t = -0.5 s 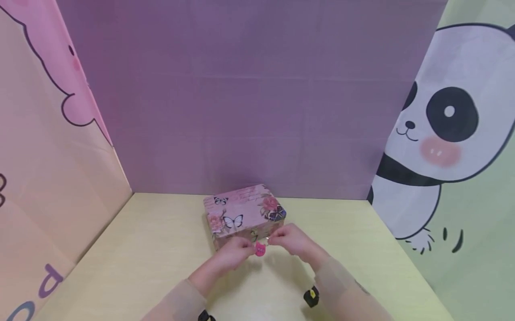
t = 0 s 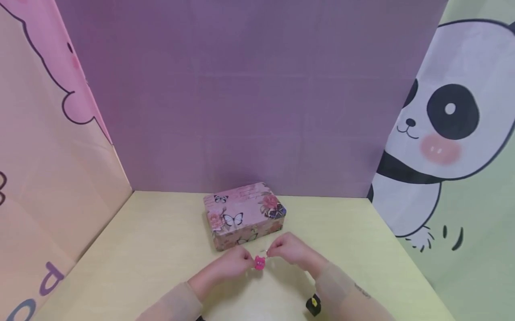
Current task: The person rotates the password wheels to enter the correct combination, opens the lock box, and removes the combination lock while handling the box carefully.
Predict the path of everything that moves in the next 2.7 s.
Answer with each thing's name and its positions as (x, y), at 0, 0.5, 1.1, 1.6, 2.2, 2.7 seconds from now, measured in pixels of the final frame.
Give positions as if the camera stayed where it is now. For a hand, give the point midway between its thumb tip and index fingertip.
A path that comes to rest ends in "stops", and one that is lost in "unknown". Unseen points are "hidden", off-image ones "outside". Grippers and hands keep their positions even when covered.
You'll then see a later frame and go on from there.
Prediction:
small pink combination padlock: (260, 262) (260, 276) (260, 283) stops
left hand: (254, 267) (253, 279) (253, 283) (254, 284) (253, 284) (252, 265)
right hand: (268, 254) (267, 267) (268, 275) (269, 277) (271, 276) (276, 254)

